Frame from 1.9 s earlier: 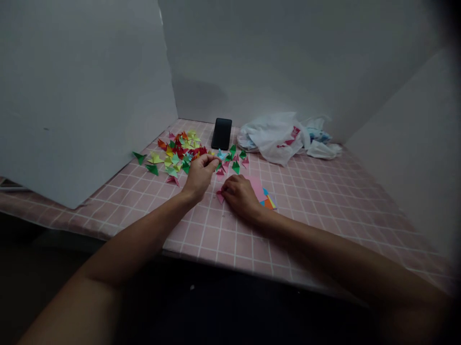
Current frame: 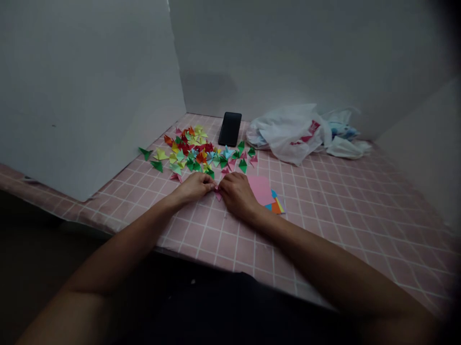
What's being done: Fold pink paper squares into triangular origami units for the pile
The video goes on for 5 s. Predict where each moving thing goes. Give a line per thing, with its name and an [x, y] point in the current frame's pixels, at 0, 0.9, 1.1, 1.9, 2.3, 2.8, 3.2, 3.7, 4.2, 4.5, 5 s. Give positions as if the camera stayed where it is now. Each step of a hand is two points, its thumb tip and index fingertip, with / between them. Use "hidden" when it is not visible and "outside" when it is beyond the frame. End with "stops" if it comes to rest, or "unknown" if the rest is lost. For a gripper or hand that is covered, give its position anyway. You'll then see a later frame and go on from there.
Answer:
folded pink origami unit: [218, 192] [212, 189] [211, 189] [215, 190] [213, 192] [192, 169] [161, 171] [166, 179] stops
left hand: [215, 186]/[214, 192] [210, 184]/[208, 191] [208, 184]/[206, 191] [206, 177]/[202, 183] [217, 185]/[216, 181] [191, 169]/[192, 169] [160, 170]/[160, 170] [165, 178]/[165, 180] [156, 176]/[157, 173] [194, 167]/[195, 167] [252, 197]/[251, 184]
right hand: [221, 189]/[219, 192] [216, 188]/[215, 191] [215, 188]/[215, 191] [222, 187]/[221, 188] [271, 185]/[269, 188] [283, 186]/[280, 189] [280, 187]/[279, 189] [283, 185]/[281, 188] [284, 184]/[282, 187] [271, 193]/[270, 183] [267, 201]/[264, 191]

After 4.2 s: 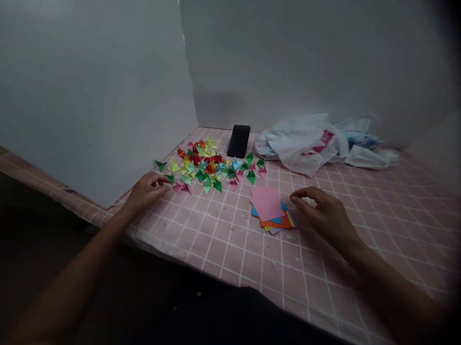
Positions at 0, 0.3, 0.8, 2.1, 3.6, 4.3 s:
pink paper square: [267, 202] [267, 202] [268, 196] [272, 203] [277, 218] [280, 220]
stack of multicolored paper squares: [273, 217] [273, 217] [274, 215] [277, 212] [271, 207] [270, 207]
left hand: [168, 186]/[169, 183] [202, 179]/[203, 179] [261, 208]/[260, 195] [266, 219]/[270, 196] [267, 232]/[276, 192] [272, 234]/[280, 190]
right hand: [293, 197]/[291, 200] [280, 205]/[279, 195] [276, 213]/[273, 203] [281, 204]/[276, 191] [273, 231]/[270, 186] [284, 209]/[280, 186]

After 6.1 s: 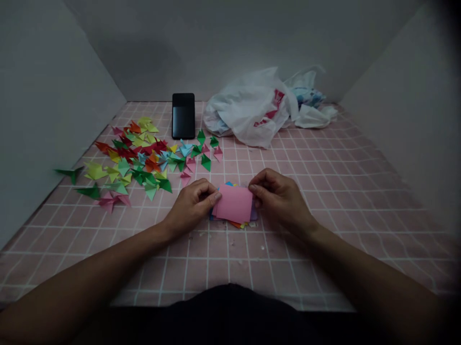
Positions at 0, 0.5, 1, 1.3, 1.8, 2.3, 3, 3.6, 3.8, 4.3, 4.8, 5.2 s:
pink paper square: [235, 204] [233, 203] [234, 202] [244, 187] [231, 191] [233, 202] [232, 210] [231, 206] [232, 209] [234, 213] [232, 204] [232, 205]
left hand: [220, 194]/[215, 204] [221, 194]/[216, 204] [220, 193]/[214, 204] [219, 195]/[215, 202] [222, 195]/[220, 202] [226, 196]/[219, 206] [232, 206]/[223, 211] [229, 206]/[224, 204] [221, 204]/[223, 207] [219, 202]/[223, 209] [228, 202]/[225, 202] [223, 200]/[222, 197]
right hand: [249, 188]/[252, 190] [244, 189]/[250, 197] [246, 188]/[252, 197] [256, 175]/[262, 184] [243, 186]/[248, 200] [231, 212]/[236, 216] [234, 204]/[236, 208] [237, 203]/[240, 204] [242, 205]/[244, 205] [243, 203]/[242, 203] [238, 200]/[238, 207] [240, 202]/[236, 197]

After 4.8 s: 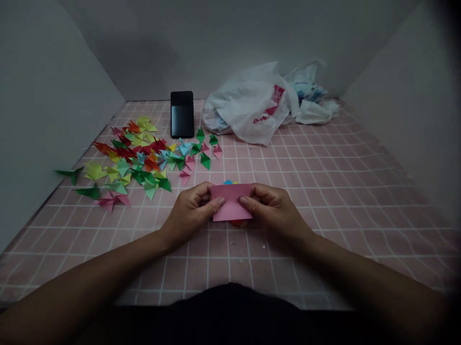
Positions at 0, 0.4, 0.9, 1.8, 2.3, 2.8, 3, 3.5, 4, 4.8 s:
pink paper square: [231, 202] [231, 204] [233, 202] [228, 199] [233, 203] [233, 204] [233, 205] [233, 205] [229, 215] [232, 213]
left hand: [227, 200]/[225, 200] [223, 199]/[221, 195] [218, 198]/[221, 199] [221, 195]/[219, 199] [231, 203]/[230, 198] [218, 201]/[222, 203] [217, 201]/[221, 203] [217, 200]/[222, 204] [229, 206]/[224, 208] [233, 205]/[224, 212]
right hand: [238, 198]/[238, 205] [240, 201]/[236, 196] [243, 201]/[241, 201] [244, 187]/[237, 185] [236, 201]/[233, 203] [242, 204]/[238, 202] [244, 205]/[241, 204] [245, 206]/[244, 208] [244, 213]/[243, 222] [234, 210]/[235, 203]

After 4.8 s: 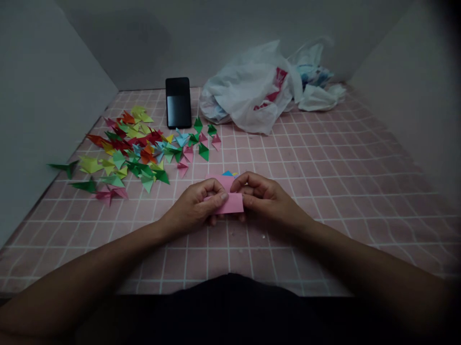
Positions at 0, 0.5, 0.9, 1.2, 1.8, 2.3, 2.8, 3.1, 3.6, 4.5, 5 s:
pink paper square: [230, 203] [231, 210] [227, 199] [227, 190] [228, 198] [229, 198] [227, 201] [229, 201] [227, 204] [230, 200] [226, 192]
left hand: [232, 196]/[223, 203] [233, 202]/[225, 207] [224, 186]/[216, 172] [228, 190]/[220, 197] [228, 194]/[222, 201] [228, 194]/[220, 202] [230, 196]/[223, 202] [228, 197]/[225, 205] [227, 197]/[220, 204] [226, 196]/[220, 204] [225, 194]/[217, 201]
right hand: [233, 200]/[234, 193] [230, 199]/[235, 206] [230, 197]/[238, 202] [232, 192]/[239, 197] [231, 191]/[239, 202] [231, 193]/[240, 203] [233, 189]/[238, 200] [233, 189]/[242, 200] [234, 188]/[240, 205] [224, 204]/[229, 213] [233, 188]/[242, 207]

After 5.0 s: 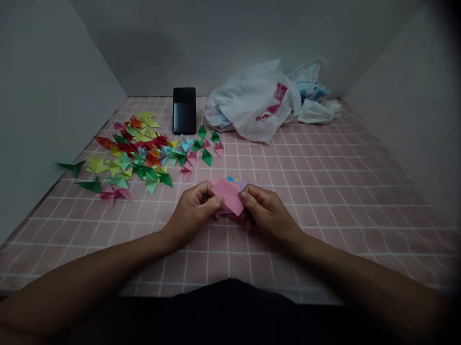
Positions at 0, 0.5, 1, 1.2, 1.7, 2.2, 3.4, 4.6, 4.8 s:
pink paper square: [228, 196] [227, 207] [230, 207] [230, 203] [215, 181] [214, 180] [231, 201] stops
stack of multicolored paper squares: [233, 198] [233, 198] [233, 198] [233, 198] [225, 204] [227, 202] [229, 185] stops
left hand: [227, 198]/[219, 205] [232, 199]/[219, 209] [231, 196]/[220, 210] [224, 191]/[217, 202] [210, 173]/[204, 185] [207, 173]/[202, 185] [224, 194]/[219, 205] [227, 196]/[221, 204] [227, 196]/[219, 202]
right hand: [235, 192]/[243, 212] [232, 200]/[246, 218] [234, 200]/[243, 215] [242, 192]/[247, 208] [227, 217]/[219, 200] [233, 217]/[223, 190] [235, 195]/[240, 205] [234, 195]/[239, 198] [236, 193]/[239, 193]

